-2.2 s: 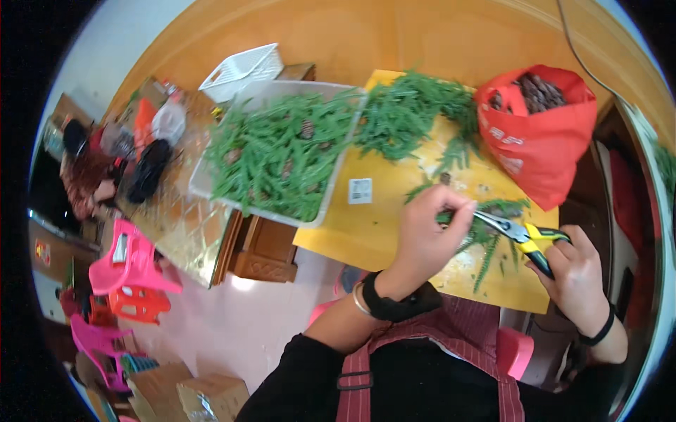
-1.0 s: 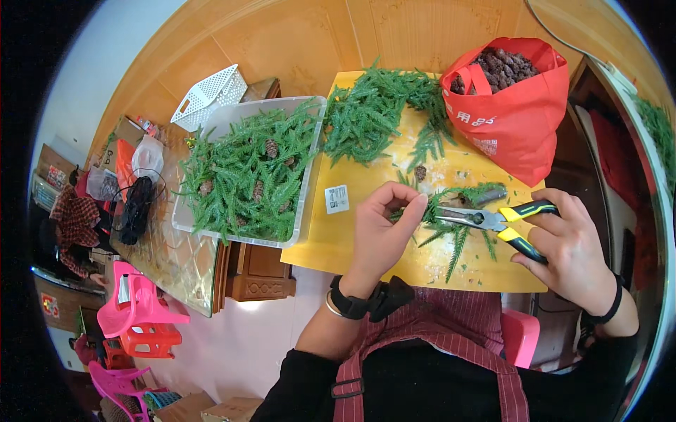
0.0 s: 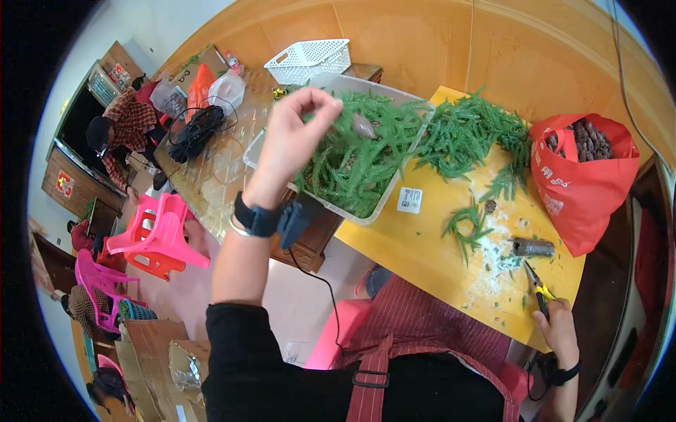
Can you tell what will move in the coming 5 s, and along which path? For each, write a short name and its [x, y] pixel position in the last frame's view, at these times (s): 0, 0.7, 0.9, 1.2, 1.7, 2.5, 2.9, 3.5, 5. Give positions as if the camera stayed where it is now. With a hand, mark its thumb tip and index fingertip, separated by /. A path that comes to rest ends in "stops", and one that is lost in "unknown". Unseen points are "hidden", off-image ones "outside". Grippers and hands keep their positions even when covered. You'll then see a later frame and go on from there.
small green wreath with pine cone: [357, 128] [341, 71] [341, 69] [340, 95] hidden hidden hidden hidden hidden
small green pine sprig ring: [466, 227] [466, 227] [466, 227] [466, 227] [466, 227] [465, 229] [466, 231] [482, 234] [498, 243]
left hand: [337, 106]/[335, 112] [318, 58]/[319, 63] [320, 57]/[319, 63] [307, 58]/[301, 66] [426, 167]/[426, 174] [440, 216]/[440, 210] [460, 233]/[459, 215] [467, 238]/[467, 212] [496, 254]/[503, 231]
right hand: [537, 317]/[548, 310] [542, 320]/[551, 306] [545, 321]/[555, 306] [547, 326]/[556, 311] [573, 289]/[584, 272] [470, 222]/[467, 213] [483, 229]/[483, 212] [499, 236]/[500, 219] [500, 258]/[514, 215]

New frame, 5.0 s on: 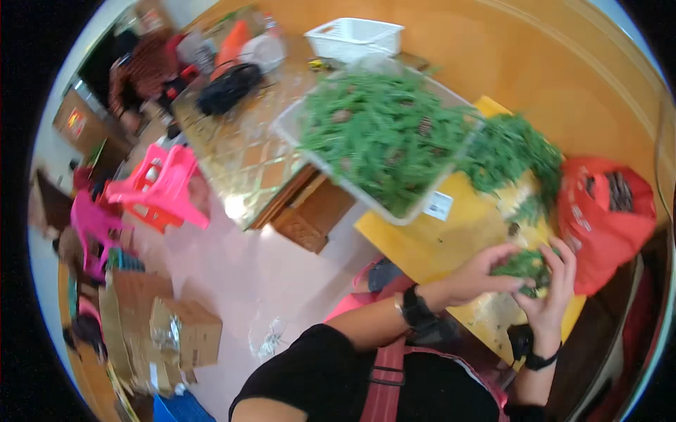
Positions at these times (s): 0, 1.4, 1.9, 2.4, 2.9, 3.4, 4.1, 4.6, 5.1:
small green pine sprig ring: [522, 270] [532, 274] [539, 272] [496, 262] [502, 268] stops
small brown pine cone: [513, 229] [513, 229] [513, 229] [513, 229] [513, 229] [514, 229] [514, 230] [491, 241] [494, 239]
left hand: [518, 280]/[527, 258] [503, 270]/[507, 263] [505, 269]/[509, 261] [475, 250]/[476, 249] [492, 247]/[497, 230] [506, 234]/[512, 229] [513, 231]/[520, 217] [487, 243]/[496, 228] [491, 243]/[498, 228]
right hand: [518, 283]/[543, 247] [512, 294]/[528, 260] [509, 290]/[538, 248] [557, 273]/[561, 261] [525, 266]/[525, 266] [518, 265]/[517, 263] [516, 261]/[515, 261] [513, 260]/[514, 258] [536, 227]/[535, 227]

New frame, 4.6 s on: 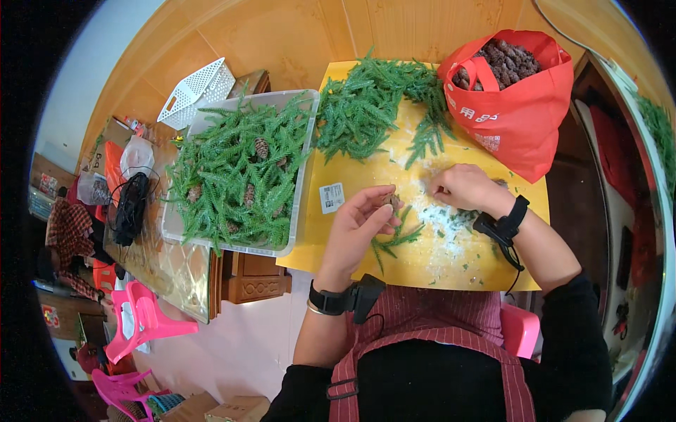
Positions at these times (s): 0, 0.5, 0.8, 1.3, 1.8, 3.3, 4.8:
small brown pine cone: [392, 204] [394, 200] [420, 215] [423, 210] [438, 219] [444, 229] [452, 258]
thin piece of wire: hidden [433, 183] [446, 184] [470, 180] [452, 204] [461, 223] [461, 252]
left hand: [387, 209]/[391, 188] [391, 208]/[392, 187] [419, 217]/[425, 199] [428, 224]/[422, 198] [447, 238]/[431, 203] [428, 229]/[438, 209] [444, 253]/[450, 250]
right hand: [441, 197]/[440, 194] [433, 158]/[434, 158] [458, 149]/[457, 151] [503, 174]/[503, 170] [477, 217]/[485, 209] [473, 221]/[487, 218] [454, 275]/[447, 218]

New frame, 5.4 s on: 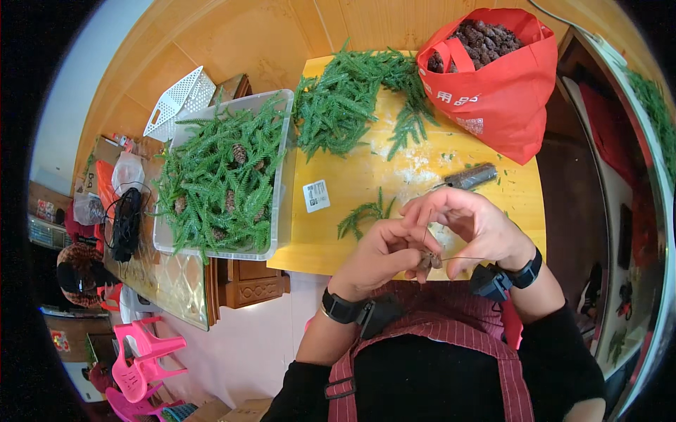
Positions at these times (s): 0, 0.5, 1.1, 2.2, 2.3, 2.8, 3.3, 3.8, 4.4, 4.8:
small brown pine cone: [429, 260] [427, 245] [433, 247] [439, 248] [441, 249] [439, 239] [441, 244] [439, 244] [430, 233] [425, 228]
thin piece of wire: [446, 257] [434, 242] [440, 244] [449, 241] [452, 243] [448, 234] [448, 236] [449, 234] [446, 219] [437, 216]
left hand: [424, 258]/[437, 248] [421, 246]/[436, 237] [429, 245]/[440, 234] [435, 249]/[441, 240] [436, 249]/[438, 242] [432, 244]/[428, 229] [433, 249]/[430, 235] [436, 250]/[431, 238] [437, 240]/[437, 218] [431, 238]/[431, 218]
right hand: [452, 284]/[421, 222] [465, 249]/[432, 203] [443, 213]/[447, 217] [457, 258]/[440, 228] [461, 251]/[443, 228] [455, 238]/[441, 221] [450, 243]/[445, 233] [451, 243]/[455, 236] [448, 227]/[456, 222] [463, 230]/[471, 204]

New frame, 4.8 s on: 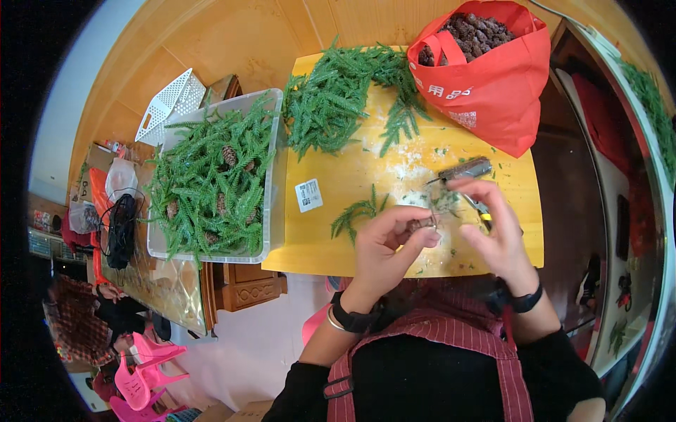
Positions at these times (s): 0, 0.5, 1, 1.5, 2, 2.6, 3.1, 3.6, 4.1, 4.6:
yellow and black needle-nose pliers: [484, 215] [491, 217] [493, 232] [480, 227] [482, 230] [482, 226] [479, 224] [481, 223] [478, 224] [516, 214]
small brown pine cone: [421, 225] [406, 220] [408, 219] [409, 221] [413, 223] [413, 216] [411, 208] stops
thin piece of wire: [433, 212] [408, 202] [409, 199] [414, 203] [416, 204] [423, 195] [421, 187] [422, 184] [417, 182] [424, 187]
left hand: [428, 235]/[427, 214] [406, 227]/[405, 206] [408, 225]/[404, 202] [411, 229]/[403, 204] [416, 236]/[409, 211] [407, 219]/[405, 199] [406, 209]/[408, 196] [408, 210]/[404, 192] [409, 213]/[400, 200] [405, 214]/[406, 187]
right hand: [460, 225]/[467, 199] [503, 233]/[508, 212] [500, 256]/[518, 248] [489, 254]/[509, 243] [490, 254]/[508, 243] [489, 249]/[507, 243] [488, 245]/[509, 241] [490, 244]/[512, 240] [490, 251]/[509, 243] [520, 235]/[531, 231]

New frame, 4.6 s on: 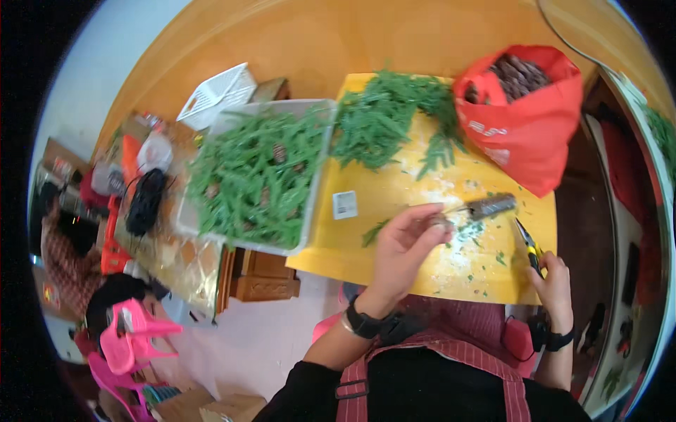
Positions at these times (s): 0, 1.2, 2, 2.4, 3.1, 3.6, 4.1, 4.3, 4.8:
small green pine sprig ring: [375, 232] [406, 238] [455, 232] [460, 235] [466, 228] stops
small brown pine cone: [440, 226] [493, 245] [477, 256] [483, 253] [487, 247] [482, 249] [481, 248] [497, 243] [478, 256]
thin piece of wire: [456, 210] [499, 230] [492, 242] [496, 237] [495, 233] [495, 232] [495, 233] [512, 235] [501, 249]
left hand: [437, 231]/[440, 208] [391, 239]/[391, 213] [436, 241]/[430, 221] [441, 247]/[438, 227] [445, 243]/[435, 221] [450, 249]/[442, 231] [450, 250]/[449, 236] [448, 244]/[449, 232] [455, 250]/[449, 229]
right hand: [533, 270]/[544, 267] [496, 242]/[488, 229] [479, 262]/[471, 247] [484, 259]/[476, 244] [488, 251]/[480, 235] [480, 252]/[475, 237] [479, 252]/[474, 238] [499, 246]/[494, 233] [483, 262]/[476, 245]

